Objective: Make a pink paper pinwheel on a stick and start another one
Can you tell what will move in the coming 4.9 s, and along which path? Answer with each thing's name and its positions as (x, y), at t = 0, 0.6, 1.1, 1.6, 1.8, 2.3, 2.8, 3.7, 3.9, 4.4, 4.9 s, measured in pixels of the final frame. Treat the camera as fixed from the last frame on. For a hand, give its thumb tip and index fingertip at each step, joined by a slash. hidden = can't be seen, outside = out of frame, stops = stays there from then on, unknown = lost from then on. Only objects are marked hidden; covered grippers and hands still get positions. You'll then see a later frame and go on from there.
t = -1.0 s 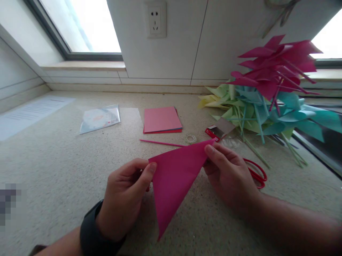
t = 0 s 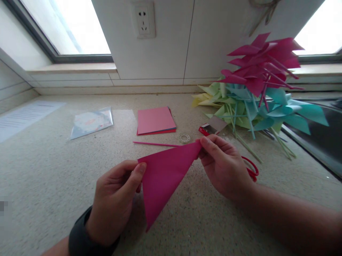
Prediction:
folded magenta paper triangle: (163, 176) (162, 175) (162, 175) (164, 171) (165, 172) (166, 167) (170, 150) (172, 133) (172, 134) stops
left hand: (146, 164)/(147, 173) (143, 164)/(144, 171) (146, 163)/(146, 169) (146, 160)/(147, 170) (147, 160)/(148, 171) (146, 157)/(148, 167) (152, 141)/(155, 149) (157, 126)/(159, 132) (156, 126)/(158, 132) (154, 125)/(157, 130) (154, 125)/(156, 130)
right hand: (201, 138)/(203, 146) (207, 136)/(200, 141) (202, 138)/(200, 147) (177, 157)/(175, 166) (178, 156)/(177, 168) (168, 168)/(169, 183) (169, 166)/(172, 182) (169, 163)/(172, 175) (168, 165)/(172, 177) (167, 167)/(173, 178) (167, 171)/(174, 182)

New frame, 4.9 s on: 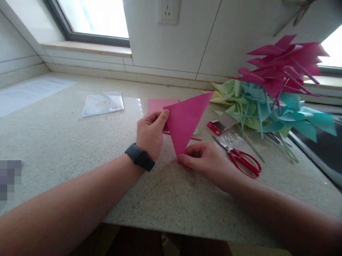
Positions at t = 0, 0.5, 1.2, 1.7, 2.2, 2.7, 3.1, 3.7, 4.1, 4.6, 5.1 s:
folded magenta paper triangle: (185, 121) (184, 121) (184, 119) (183, 119) (191, 153) (193, 182) stops
left hand: (172, 110)/(171, 116) (172, 111)/(172, 116) (170, 110)/(170, 115) (170, 110)/(169, 115) (185, 132)/(184, 140) (193, 161)/(185, 172) (191, 160)/(185, 171) (187, 160)/(185, 153) (175, 234)/(181, 199) (158, 238)/(175, 205) (159, 238)/(175, 206)
right hand: (177, 157)/(182, 167) (177, 160)/(184, 169) (176, 157)/(181, 167) (177, 158)/(178, 166) (233, 145)/(220, 149) (179, 249)/(176, 193) outside/(174, 195) outside/(174, 198) outside/(177, 199) (202, 245)/(203, 185) (216, 237)/(221, 182)

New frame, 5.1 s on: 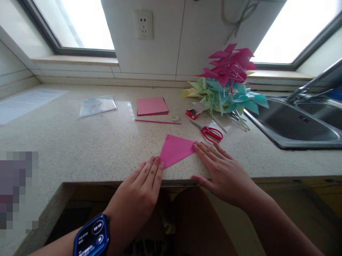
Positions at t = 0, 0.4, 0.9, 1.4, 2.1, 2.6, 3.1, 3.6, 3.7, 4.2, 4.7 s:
folded magenta paper triangle: (175, 149) (177, 157) (177, 158) (177, 157) (178, 158) (178, 159) (179, 159) (178, 159) (177, 158) (177, 158) (178, 170)
left hand: (153, 186)/(163, 165) (175, 195)/(182, 171) (167, 189)/(173, 169) (148, 189)/(154, 170) (144, 187)/(153, 173) (149, 185)/(153, 170) (151, 187)/(155, 173) (164, 190)/(168, 166) (176, 198)/(182, 171) (159, 187)/(167, 171) (160, 197)/(161, 202)
right hand: (192, 179)/(194, 146) (187, 196)/(187, 164) (188, 192)/(180, 166) (203, 187)/(194, 164) (161, 201)/(156, 172) (211, 197)/(201, 172) (223, 196)/(214, 173) (195, 194)/(189, 169) (194, 194)/(188, 169) (195, 189)/(189, 167) (190, 188)/(185, 173)

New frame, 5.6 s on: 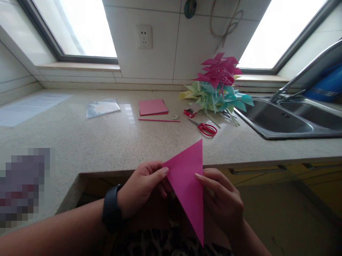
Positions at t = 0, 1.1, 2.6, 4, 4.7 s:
folded magenta paper triangle: (189, 181) (191, 181) (187, 172) (194, 190) (195, 191)
left hand: (173, 169)/(175, 177) (174, 169)/(174, 183) (170, 166)/(173, 174) (175, 177)/(175, 192) (175, 178)/(174, 194)
right hand: (201, 186)/(196, 177) (208, 187)/(202, 180) (193, 186)/(189, 191) (217, 163)/(213, 162) (222, 161)/(223, 162)

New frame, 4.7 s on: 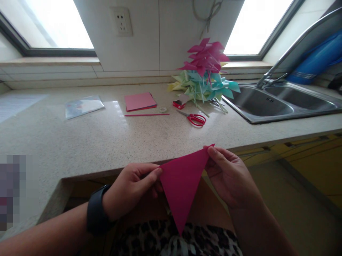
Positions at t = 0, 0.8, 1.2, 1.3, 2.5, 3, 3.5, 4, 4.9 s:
folded magenta paper triangle: (183, 181) (182, 181) (181, 180) (181, 180) (183, 179) (180, 176) (180, 174) (179, 173) (178, 168)
left hand: (163, 170)/(164, 186) (164, 171)/(164, 187) (163, 170)/(162, 186) (162, 169)/(162, 185) (162, 169)/(165, 182) (161, 166)/(162, 180) (160, 165)/(163, 176) (160, 165)/(163, 177) (158, 161)/(161, 169)
right hand: (208, 148)/(209, 149) (213, 147)/(213, 150) (210, 147)/(206, 148) (207, 149)/(201, 148) (201, 153)/(202, 160) (199, 154)/(196, 159) (196, 154)/(193, 160) (194, 158)/(191, 165) (187, 164)/(191, 176)

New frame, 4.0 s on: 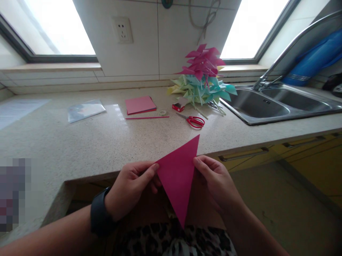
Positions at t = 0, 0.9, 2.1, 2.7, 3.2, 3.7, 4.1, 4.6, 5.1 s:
folded magenta paper triangle: (180, 174) (178, 169) (170, 157) (169, 157) (177, 168) (180, 174) (184, 179) (185, 182) (166, 165)
left hand: (161, 166)/(163, 178) (158, 163)/(162, 170) (152, 155)/(156, 160) (151, 154)/(154, 159) (157, 161)/(161, 170) (160, 166)/(162, 179) (163, 172)/(166, 184) (163, 173)/(166, 186) (155, 155)/(153, 167)
right hand: (193, 159)/(191, 167) (187, 165)/(191, 177) (179, 176)/(178, 187) (176, 180)/(181, 196) (187, 159)/(183, 174) (197, 154)/(189, 158) (203, 148)/(200, 152) (205, 145)/(204, 147) (191, 159)/(182, 150)

